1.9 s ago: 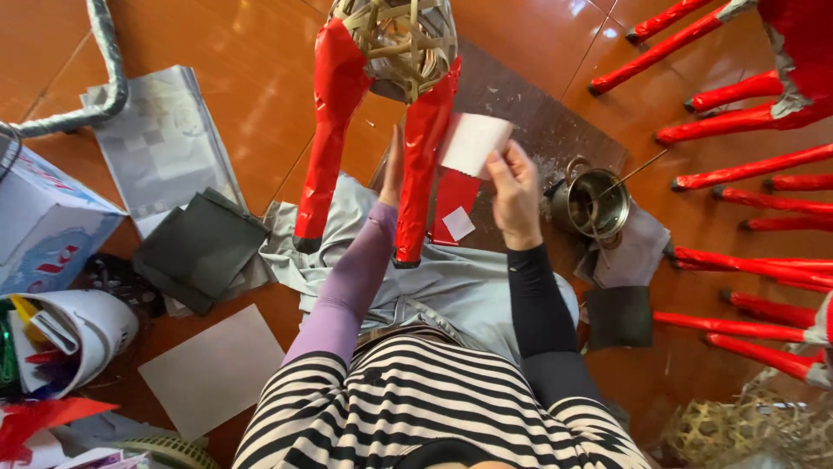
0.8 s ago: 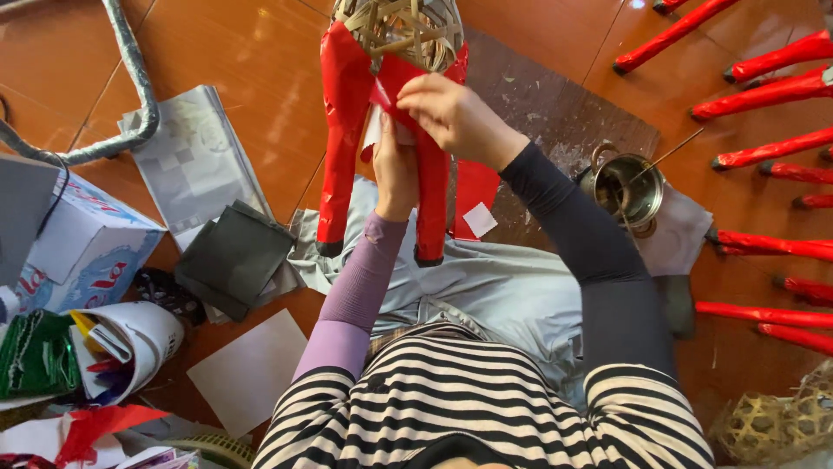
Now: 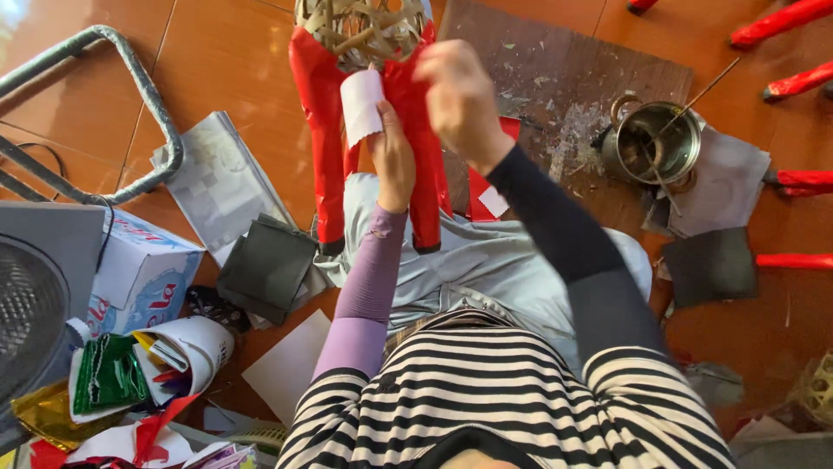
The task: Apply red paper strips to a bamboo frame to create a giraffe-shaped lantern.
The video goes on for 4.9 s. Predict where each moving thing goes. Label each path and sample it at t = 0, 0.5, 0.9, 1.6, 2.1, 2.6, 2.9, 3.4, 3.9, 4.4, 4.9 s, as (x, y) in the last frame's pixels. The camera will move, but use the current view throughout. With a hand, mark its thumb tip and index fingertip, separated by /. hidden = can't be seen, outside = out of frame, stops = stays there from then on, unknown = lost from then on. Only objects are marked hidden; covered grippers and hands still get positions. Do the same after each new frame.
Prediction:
bamboo animal frame with red legs: (364, 78) (368, 76) (379, 73) (384, 74) (390, 76) (394, 85) (406, 62) stops
red paper strip with white back: (384, 94) (433, 68) (427, 68) (425, 72) (430, 80) (429, 92) (434, 75) stops
small white paper square: (495, 201) (495, 201) (495, 201) (495, 201) (495, 201) (495, 201) (495, 201) (497, 214) (601, 222) (600, 196) (600, 196)
left hand: (384, 104)/(395, 98) (434, 107)/(419, 54) (441, 115)/(423, 58) (439, 118)/(420, 63) (439, 125)/(422, 69) (447, 130)/(388, 79) (386, 183)/(383, 167) (481, 229)/(484, 224) (478, 218)/(458, 193) (465, 212)/(454, 202) (482, 210)/(489, 193)
right hand: (423, 92)/(415, 88) (440, 79)/(438, 73) (439, 64)/(435, 73) (439, 75)/(439, 72) (445, 58)/(433, 37) (467, 91)/(469, 63) (483, 196)/(484, 190) (507, 218)/(521, 205) (604, 225)/(620, 210) (539, 221)/(549, 205) (500, 202)/(500, 182)

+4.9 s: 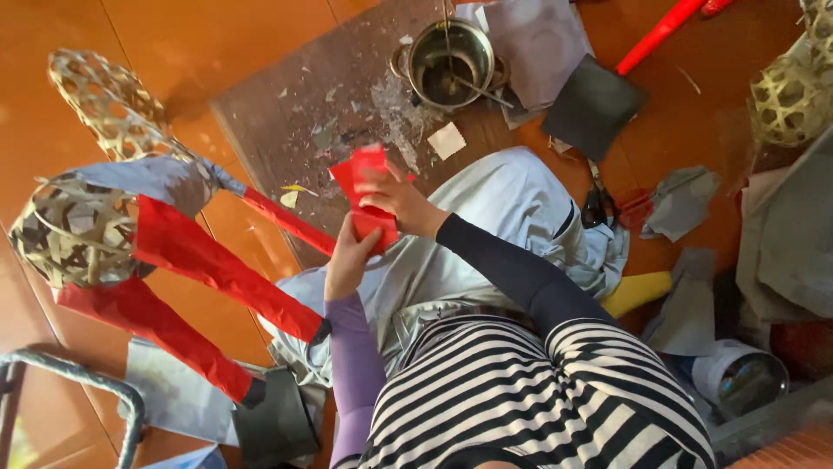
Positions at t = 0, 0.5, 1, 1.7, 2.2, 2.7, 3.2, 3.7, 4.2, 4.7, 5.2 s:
red paper strip with white back: (372, 195) (391, 165) (398, 176) (377, 181) (383, 184) (385, 182) (384, 182) (388, 180) (389, 183) (386, 192) (364, 210)
thin glue brush: (482, 91) (482, 91) (481, 64) (473, 85) (353, 178) (389, 222) (421, 239) (349, 170) (367, 155) (476, 84) (470, 103)
left hand: (370, 228)/(365, 208) (399, 218)/(379, 201) (401, 216)/(393, 209) (389, 215)/(393, 209) (406, 218)/(402, 208) (405, 213)/(409, 201) (391, 207)/(401, 193) (401, 212)/(412, 201) (403, 215)/(416, 205) (395, 217)/(405, 206) (372, 223)/(377, 212)
right hand: (378, 209)/(359, 197) (385, 161)/(379, 148) (488, 90)/(486, 72) (510, 99)/(505, 110) (403, 176)/(401, 174) (453, 232)/(438, 223) (470, 244)/(465, 239) (408, 184)/(397, 173) (417, 164)/(408, 154) (501, 82)/(487, 86) (400, 224)/(388, 223)

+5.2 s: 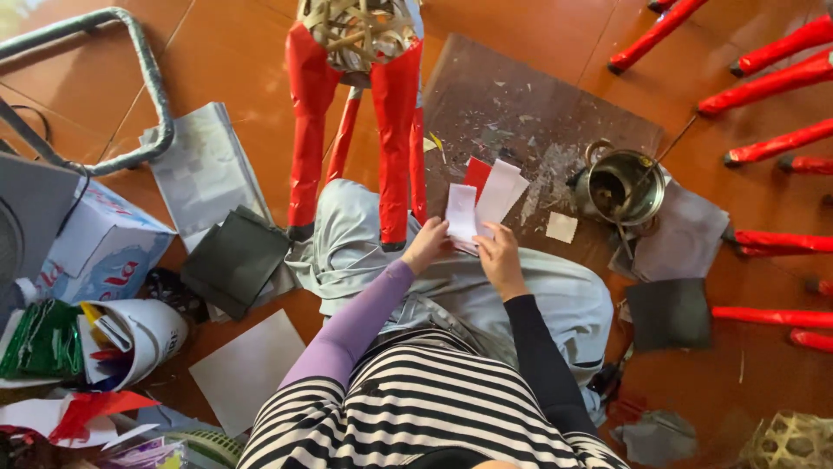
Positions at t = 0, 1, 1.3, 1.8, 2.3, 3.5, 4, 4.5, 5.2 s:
bamboo animal frame with red legs: (354, 68) (354, 68) (354, 68) (386, 65) (390, 70) (394, 80) (394, 92) stops
red paper strip with white back: (461, 212) (385, 112) (382, 63) (383, 63) (390, 68) (395, 79) (397, 92) stops
red paper strip with white back: (497, 193) (497, 193) (497, 193) (497, 193) (497, 193) (497, 193) (497, 193) (516, 212) (510, 208)
thin glue brush: (620, 228) (620, 228) (620, 228) (620, 228) (620, 228) (620, 228) (620, 228) (620, 228) (646, 221)
left hand: (450, 226)/(459, 223) (300, 106)/(307, 102) (300, 67)/(306, 69) (306, 68)/(312, 69) (317, 47)/(347, 48) (326, 52)/(356, 51) (326, 190)/(337, 193) (486, 246)/(477, 235) (487, 236)/(482, 229)
right hand: (478, 247)/(473, 238) (480, 109)/(476, 108) (459, 46)/(460, 38) (464, 68)/(457, 79) (459, 74)/(450, 84) (461, 93)/(462, 62) (474, 195)/(466, 186) (565, 228)/(567, 218) (656, 246)/(650, 247)

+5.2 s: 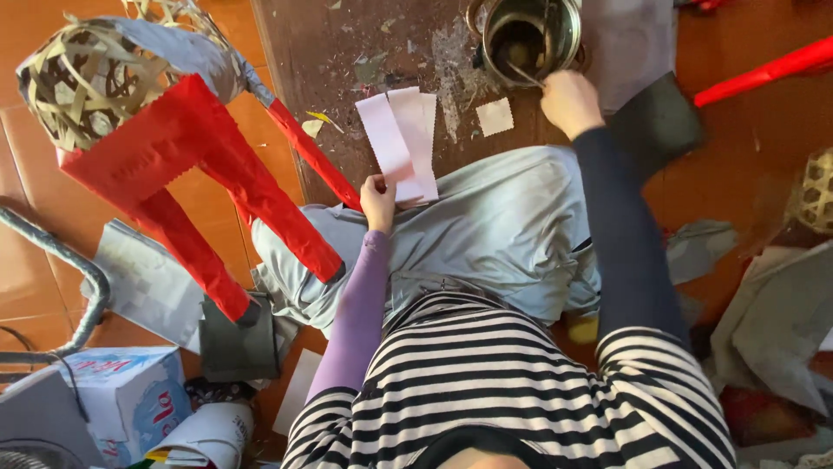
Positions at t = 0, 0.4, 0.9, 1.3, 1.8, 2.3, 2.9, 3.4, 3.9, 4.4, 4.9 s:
red paper strip with white back: (389, 146) (369, 164) (352, 173) (355, 172) (350, 177) (360, 172) (358, 169) (351, 155) (360, 166) (348, 199) (313, 290)
thin glue brush: (525, 74) (448, 143) (363, 156) (401, 224) (408, 223) (367, 161) (363, 144) (401, 162) (471, 179) (473, 111) (473, 111)
left hand: (392, 183)/(384, 179) (389, 191)/(388, 184) (385, 189)/(394, 185) (386, 190)/(397, 181) (381, 193)/(396, 183) (390, 194)/(406, 186) (390, 199)/(404, 191) (369, 156)/(384, 143) (359, 155)/(374, 139) (356, 154)/(376, 139) (378, 212)/(360, 177)
right hand: (549, 94)/(545, 98) (474, 154)/(462, 145) (407, 183)/(392, 170) (443, 245)/(436, 236) (452, 251)/(443, 237) (406, 185)/(394, 167) (398, 168)/(389, 148) (450, 195)/(433, 176) (493, 193)/(485, 168) (397, 186)/(377, 177) (345, 218)/(348, 216)

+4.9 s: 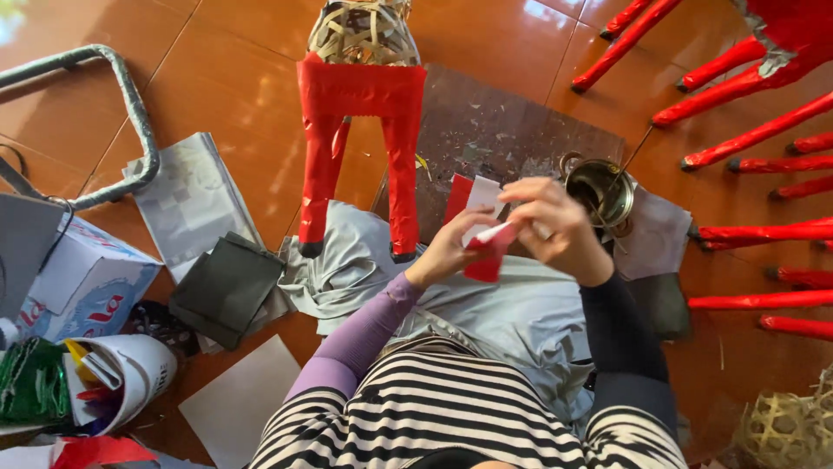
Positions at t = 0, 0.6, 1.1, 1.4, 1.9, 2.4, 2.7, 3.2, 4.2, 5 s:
bamboo animal frame with red legs: (362, 89) (362, 89) (375, 92) (375, 96) (378, 98) (378, 99) (378, 96) (376, 86) (375, 86) (395, 110)
red paper strip with white back: (489, 248) (379, 41) (376, 68) (375, 71) (378, 75) (377, 75) (377, 72) (376, 65) (373, 67) (351, 90)
red paper strip with white back: (483, 198) (483, 198) (483, 198) (483, 198) (483, 198) (483, 198) (483, 198) (483, 198) (483, 198) (490, 226)
left hand: (487, 251)/(491, 219) (291, 52)/(275, 33) (302, 67)/(306, 43) (307, 64)/(311, 51) (307, 89)/(319, 75) (310, 96)/(334, 92) (308, 92)/(332, 90) (306, 77)/(311, 63) (299, 78)/(325, 74) (367, 275)/(378, 283)
right hand: (517, 222)/(522, 221) (481, 44)/(494, 7) (445, 73)/(441, 49) (438, 82)/(437, 57) (441, 90)/(436, 66) (437, 93)/(432, 69) (442, 98)/(445, 74) (436, 80)/(440, 54) (438, 86)/(434, 57) (467, 261)/(475, 252)

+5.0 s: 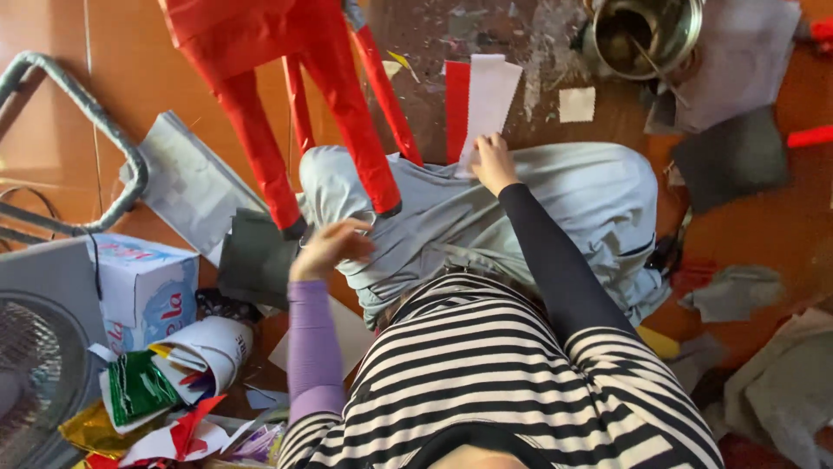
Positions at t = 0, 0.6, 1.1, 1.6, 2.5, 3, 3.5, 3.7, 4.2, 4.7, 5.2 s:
red paper strip with white back: (485, 107) (477, 114) (463, 116) (454, 120) (452, 116) (454, 117) (458, 110) (460, 113) (459, 119) (461, 124) (473, 148)
thin glue brush: (657, 72) (657, 72) (692, 25) (541, 131) (490, 180) (504, 154) (456, 80) (471, 80) (578, 78) (637, 54) (637, 54)
left hand: (349, 224)/(367, 224) (463, 153)/(468, 148) (455, 156)/(457, 144) (455, 154)/(461, 145) (453, 144)/(468, 135) (456, 141)/(473, 136) (462, 144)/(476, 136) (462, 147)/(477, 140) (460, 151)/(474, 143) (448, 137)/(464, 126) (459, 141)/(451, 108)
right hand: (468, 158)/(475, 145) (531, 130)/(532, 121) (668, 68)/(670, 54) (566, 140)/(559, 135) (519, 211)/(517, 204) (533, 191)/(526, 173) (482, 115)/(477, 97) (490, 117)/(488, 100) (572, 101)/(575, 73) (527, 117)/(521, 95) (486, 131)/(481, 124)

